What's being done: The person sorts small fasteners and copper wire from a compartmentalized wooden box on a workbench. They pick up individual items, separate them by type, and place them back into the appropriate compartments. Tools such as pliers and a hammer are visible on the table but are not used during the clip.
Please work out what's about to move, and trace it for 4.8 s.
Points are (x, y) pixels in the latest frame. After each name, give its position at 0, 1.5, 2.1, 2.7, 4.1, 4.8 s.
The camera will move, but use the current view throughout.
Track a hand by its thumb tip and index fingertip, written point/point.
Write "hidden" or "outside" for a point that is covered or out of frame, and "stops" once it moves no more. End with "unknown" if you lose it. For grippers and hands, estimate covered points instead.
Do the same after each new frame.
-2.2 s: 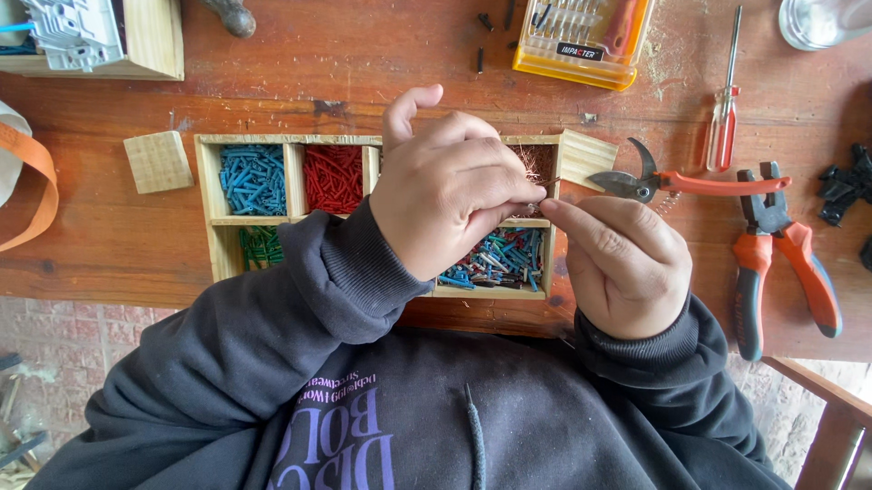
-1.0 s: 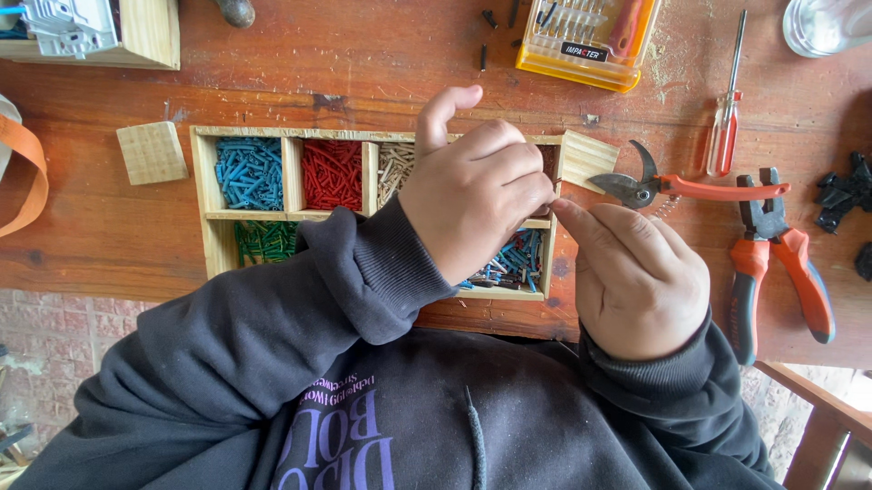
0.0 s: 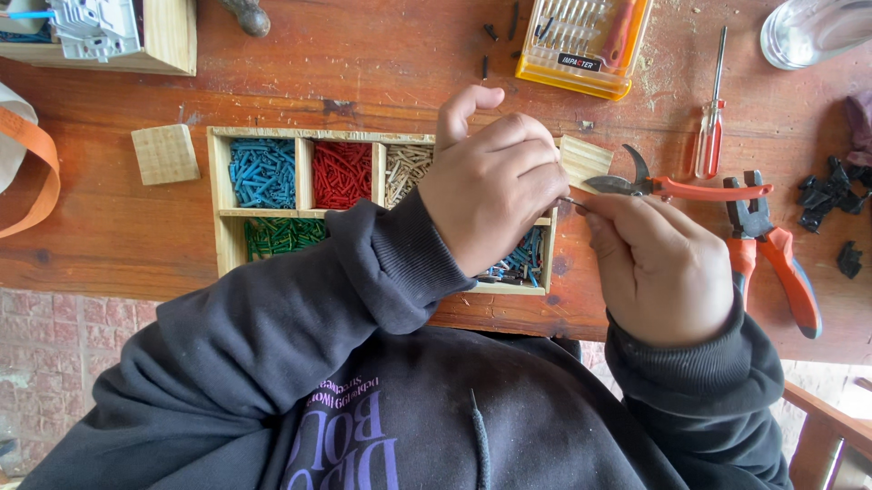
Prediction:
short dark insulated wire piece: (572, 203) hidden (546, 184) (552, 196) (541, 193) (540, 182)
left hand: (561, 161)/(550, 196) (564, 170)/(560, 206) (525, 146)/(527, 171) (557, 168)/(538, 164) (532, 146)/(514, 145) (538, 160)/(518, 152)
right hand: (596, 214)/(586, 201) (589, 211)/(599, 239) (603, 192)/(684, 261) (558, 205)/(556, 191) (553, 205)/(551, 205) (548, 188)/(547, 188)

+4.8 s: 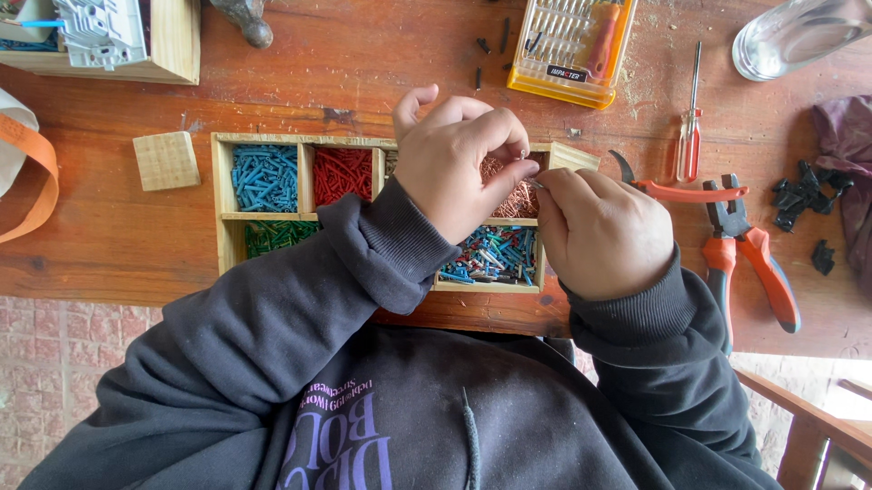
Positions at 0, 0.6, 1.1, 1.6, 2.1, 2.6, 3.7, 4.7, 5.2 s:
short dark insulated wire piece: (535, 182) (532, 179) (532, 193) (539, 200) (546, 202) hidden hidden hidden hidden
short black and white wire piece: hidden hidden hidden hidden hidden hidden (395, 269) (558, 186) (556, 187)
left hand: (533, 162)/(515, 154) (532, 169)/(517, 159) (534, 159)/(514, 153) (530, 146)/(516, 143) (462, 156)/(466, 162) (254, 199)/(279, 180) (295, 234)/(312, 222) (543, 188)/(550, 184) (539, 168)/(565, 175)
right hand: (543, 188)/(542, 189) (541, 189)/(554, 207) (549, 199)/(552, 217) (549, 209)/(548, 203) (554, 212)/(543, 191) (494, 233)/(488, 226) (418, 272)/(408, 259) (601, 204)/(580, 190) (596, 204)/(570, 186)

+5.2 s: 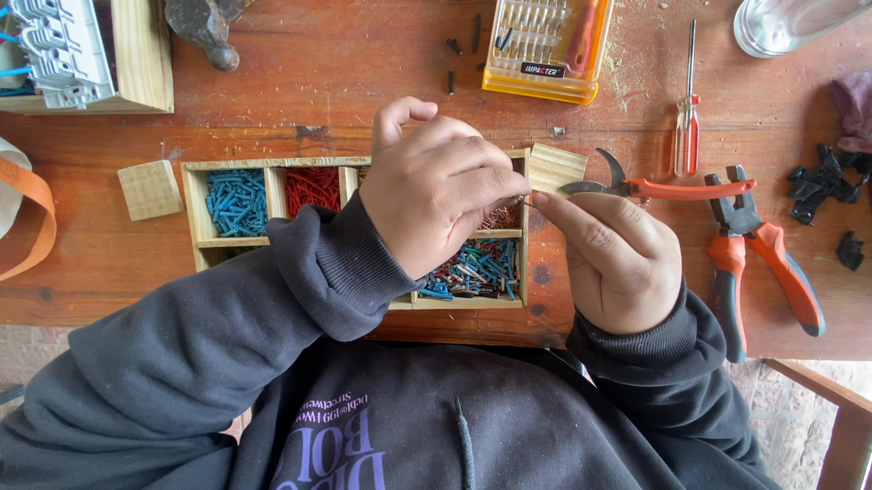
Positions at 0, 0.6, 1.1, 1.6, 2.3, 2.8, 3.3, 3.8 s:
left hand: (506, 180)/(532, 187) (495, 175)/(517, 190) (527, 211)/(523, 211) (528, 207)/(514, 214) (528, 208)/(508, 220) (533, 204)/(511, 214) (537, 206)/(516, 216) (533, 213)/(512, 221)
right hand: (569, 216)/(541, 198) (564, 212)/(534, 197) (556, 204)/(546, 191) (552, 202)/(542, 189) (545, 198)/(542, 195) (550, 199)/(549, 194) stops

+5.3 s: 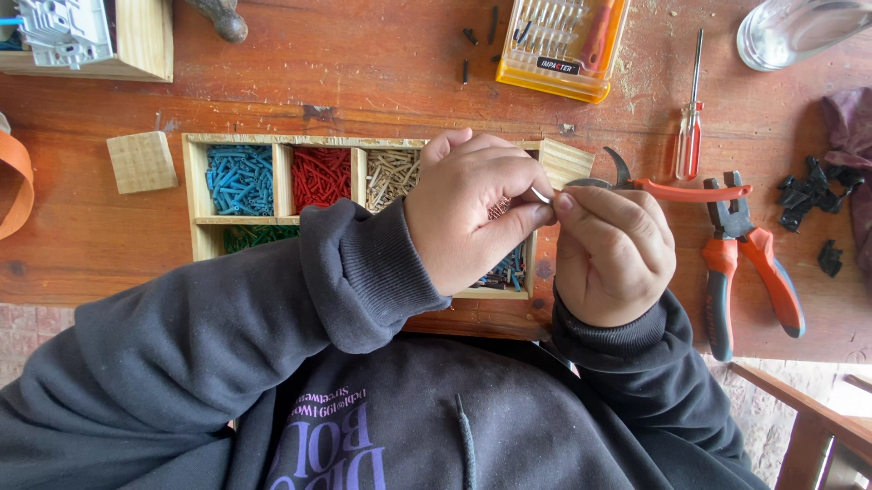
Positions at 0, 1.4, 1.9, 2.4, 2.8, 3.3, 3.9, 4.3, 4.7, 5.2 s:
short black and white wire piece: (542, 196) (529, 200) (533, 201) (532, 201) (531, 202) (530, 203) (523, 203) (524, 204) (537, 200) (539, 205)
left hand: (559, 211)/(536, 218) (527, 187)/(523, 198) (524, 189)/(521, 197) (526, 190)/(517, 197) (525, 191)/(517, 198) (525, 194)/(516, 198) (502, 185)/(512, 197) (499, 170)/(506, 201) (530, 168)/(528, 195) (533, 190)/(525, 182)
right hand: (568, 203)/(563, 200) (554, 205)/(548, 197) (557, 204)/(550, 196) (558, 203)/(551, 195) (559, 207)/(549, 196) (555, 208)/(546, 200) (557, 209)/(542, 200) (562, 210)/(533, 203) (578, 204)/(551, 197) (574, 215)/(569, 205)

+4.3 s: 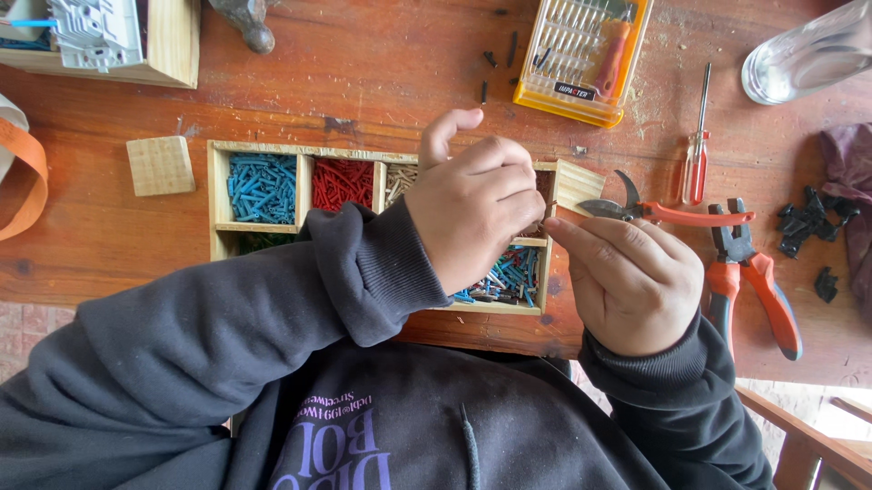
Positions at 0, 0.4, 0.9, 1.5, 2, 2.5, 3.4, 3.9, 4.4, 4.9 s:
short black and white wire piece: (541, 223) (553, 220) (556, 225) (559, 231) (574, 229) (564, 228) (558, 231) (567, 239) (554, 238) (562, 234)
left hand: (518, 189)/(524, 219) (549, 189)/(545, 215) (548, 209)/(541, 201) (555, 228)/(557, 226) (567, 243)/(563, 232) (568, 238)/(550, 234) (562, 240)/(542, 241) (569, 248)/(565, 247) (563, 245)/(552, 246) (556, 240)/(543, 238)
right hand: (577, 230)/(550, 223) (594, 225)/(568, 218) (589, 236)/(584, 225) (614, 250)/(574, 221) (581, 235)/(593, 211) (573, 237)/(576, 226) (581, 242)/(575, 228) (587, 240)/(589, 235) (581, 244)/(571, 235) (570, 239)/(567, 223)

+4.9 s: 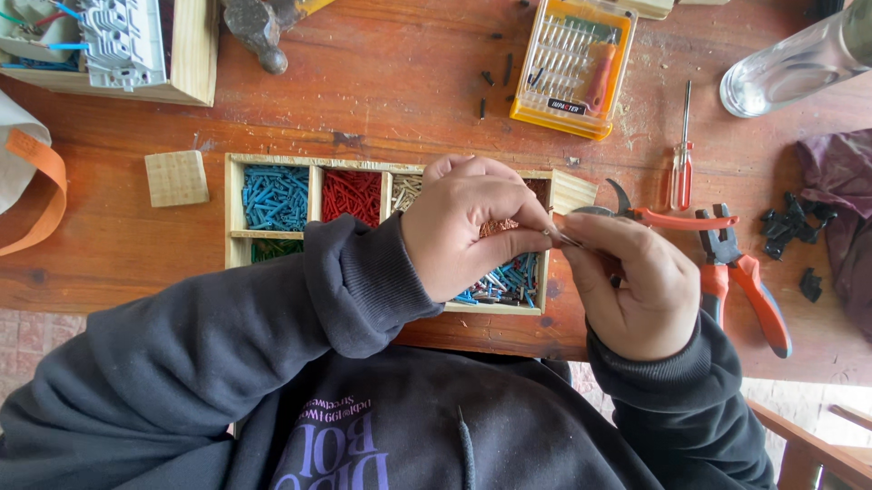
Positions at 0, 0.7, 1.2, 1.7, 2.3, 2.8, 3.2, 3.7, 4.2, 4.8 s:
left hand: (556, 244)/(544, 243) (554, 246)/(546, 248) (555, 247)/(544, 246) (575, 237)/(573, 237) (563, 232)/(559, 238) (573, 225)/(558, 232) (575, 232)/(573, 232) (571, 230)/(570, 236) (571, 223)/(559, 231) (574, 229)/(542, 229)
right hand: (568, 243)/(565, 228) (571, 242)/(563, 234) (574, 248)/(559, 239) (610, 242)/(593, 235) (601, 244)/(580, 231) (598, 246)/(559, 230) (612, 246)/(591, 231) (598, 243)/(583, 229) (595, 243)/(580, 227) (594, 236)/(574, 225)

